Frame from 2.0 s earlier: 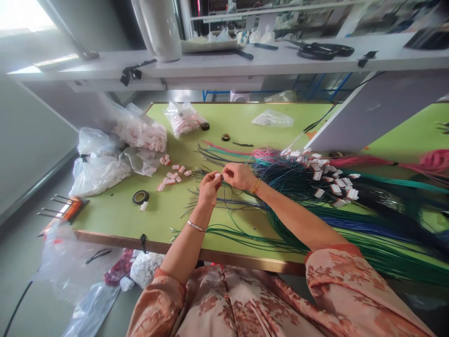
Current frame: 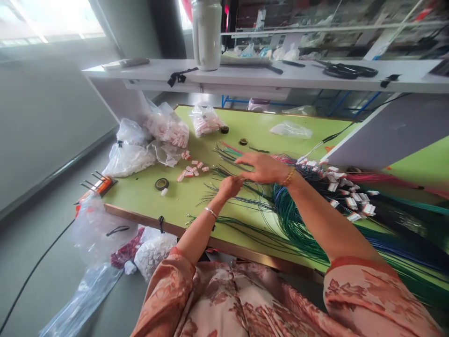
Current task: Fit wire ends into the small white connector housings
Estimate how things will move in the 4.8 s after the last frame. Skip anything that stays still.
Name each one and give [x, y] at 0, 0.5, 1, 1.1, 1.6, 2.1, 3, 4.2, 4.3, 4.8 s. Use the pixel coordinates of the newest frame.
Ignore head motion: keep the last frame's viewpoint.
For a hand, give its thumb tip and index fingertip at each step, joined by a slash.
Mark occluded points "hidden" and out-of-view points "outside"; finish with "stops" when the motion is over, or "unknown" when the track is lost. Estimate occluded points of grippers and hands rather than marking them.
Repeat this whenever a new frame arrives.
black tape roll: [162, 184] [161, 185] [200, 153] [235, 169] [249, 179] [247, 181] [243, 181] [241, 177] [239, 174] [249, 174]
right hand: [239, 179]/[233, 167] [169, 188]/[166, 189] [201, 160]/[202, 164] [240, 166]/[239, 172] [254, 179]/[254, 185] [250, 182]/[250, 188] [242, 187]/[241, 188] [242, 174]/[243, 172] [243, 172]/[241, 166] [249, 180]/[253, 172]

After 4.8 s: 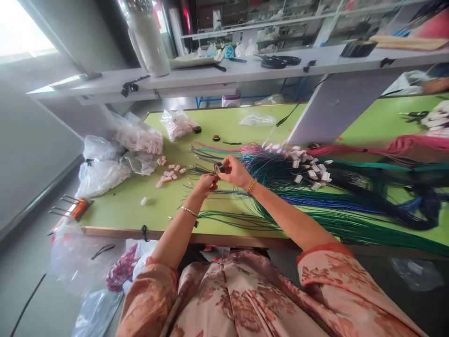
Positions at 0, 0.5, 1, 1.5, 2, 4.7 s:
black tape roll: [220, 168] [223, 182] [220, 175] [216, 169] [226, 187] [177, 195]
left hand: [222, 177]/[218, 178] [222, 174]/[218, 176] [222, 175]/[223, 177] [218, 179]/[219, 179] [223, 178]/[222, 182] [210, 166]/[214, 168]
right hand: [220, 174]/[223, 166] [233, 182]/[230, 179] [216, 168]/[218, 166] [218, 170]/[222, 162] [222, 178]/[226, 187] [225, 164]/[224, 166]

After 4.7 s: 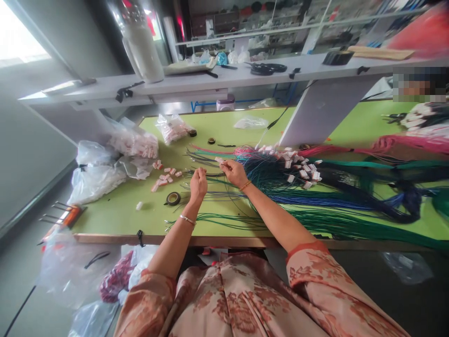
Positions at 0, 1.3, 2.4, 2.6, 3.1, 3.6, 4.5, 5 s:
black tape roll: [173, 198] [173, 198] [173, 198] [173, 198] [170, 198] [128, 204] [122, 206] [122, 206]
white connector housing with wires: [220, 162] [267, 156] hidden hidden hidden hidden hidden hidden
left hand: [206, 169]/[209, 171] [222, 179]/[216, 170] [219, 178]/[214, 170] [200, 181]/[197, 175] [170, 201]/[167, 192] [135, 199]/[131, 194] [171, 201]/[173, 196] [178, 203]/[179, 199]
right hand: [220, 166]/[219, 168] [269, 148]/[265, 157] [255, 169]/[264, 158] [260, 166]/[264, 157] [190, 217]/[189, 217] [184, 215]/[183, 215] [182, 206]/[185, 206] [187, 209]/[190, 210]

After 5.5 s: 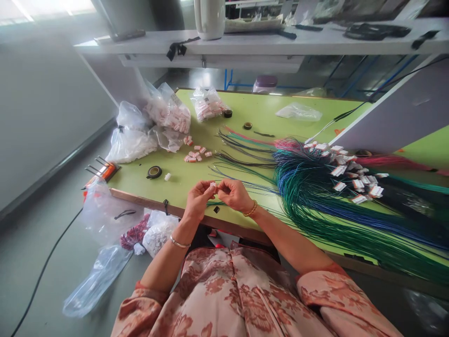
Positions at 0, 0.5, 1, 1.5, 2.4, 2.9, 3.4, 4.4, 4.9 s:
small white connector housing: [213, 186] [212, 191] [209, 193] [209, 189] [219, 180] [218, 182] [213, 183] [222, 176] [224, 176]
thin blue wire: hidden hidden [215, 173] [212, 169] [225, 181] [223, 182] hidden hidden hidden
thin black wire: hidden hidden hidden hidden hidden hidden [221, 166] [228, 175] [231, 177]
left hand: [216, 185]/[213, 183] [215, 188]/[211, 188] [211, 192]/[209, 191] [211, 188]/[209, 186] [220, 178]/[218, 177] [222, 180]/[218, 181] [217, 181]/[214, 181] [224, 176]/[221, 174] [226, 175]/[223, 174]
right hand: [218, 192]/[220, 194] [215, 196]/[215, 199] [220, 180]/[218, 181] [215, 173]/[215, 175] [225, 185]/[227, 187] [224, 187]/[225, 190] [222, 171]/[222, 174] [230, 178]/[231, 178] [234, 181]/[234, 182]

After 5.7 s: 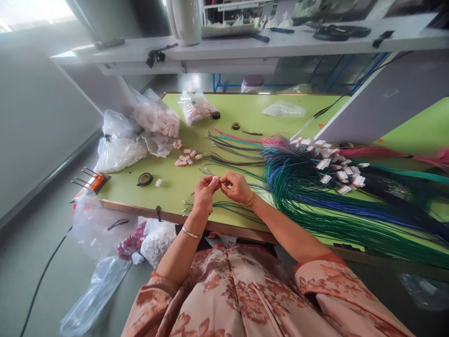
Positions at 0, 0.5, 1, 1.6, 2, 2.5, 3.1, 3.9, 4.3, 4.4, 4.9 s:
small white connector housing: [215, 179] [216, 178] [209, 177] [212, 172] [217, 169] [220, 169] [219, 170] [215, 168] stops
thin dark wire: hidden hidden [218, 151] [217, 153] [223, 168] [225, 169] [223, 170] hidden hidden hidden hidden
thin dark wire: hidden hidden hidden hidden hidden hidden hidden [229, 144] [225, 145] [224, 143] [213, 147]
left hand: [218, 177]/[215, 178] [220, 176]/[216, 177] [212, 174]/[209, 175] [214, 170]/[211, 170] [218, 167]/[215, 167] [221, 168]/[217, 167] [222, 168]/[218, 169] [218, 165]/[215, 166] stops
right hand: [222, 184]/[224, 187] [220, 184]/[222, 186] [220, 154]/[220, 155] [219, 152]/[219, 155] [225, 171]/[226, 173] [226, 173]/[228, 174] [224, 174]/[226, 177] [232, 147]/[231, 149] [228, 146]/[227, 147] [227, 144]/[225, 145] [214, 148]/[215, 151]

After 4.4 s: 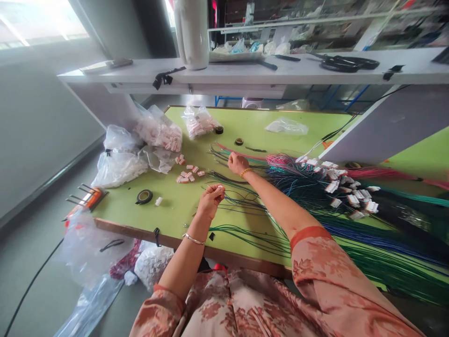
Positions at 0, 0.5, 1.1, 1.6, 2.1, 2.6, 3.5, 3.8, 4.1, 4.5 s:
thin dark wire: [227, 159] [217, 166] [227, 186] [226, 186] [226, 186] [224, 187] hidden hidden hidden hidden
thin teal wire: hidden hidden hidden hidden hidden hidden [227, 155] [228, 152] [215, 150] [204, 155]
right hand: [230, 161]/[229, 161] [218, 167]/[219, 170] [227, 190]/[228, 191] [227, 191]/[228, 192] [227, 190]/[228, 191] [225, 190]/[226, 193] [230, 159]/[229, 159] [231, 155]/[229, 155] [218, 151]/[217, 152] [207, 156]/[207, 158]

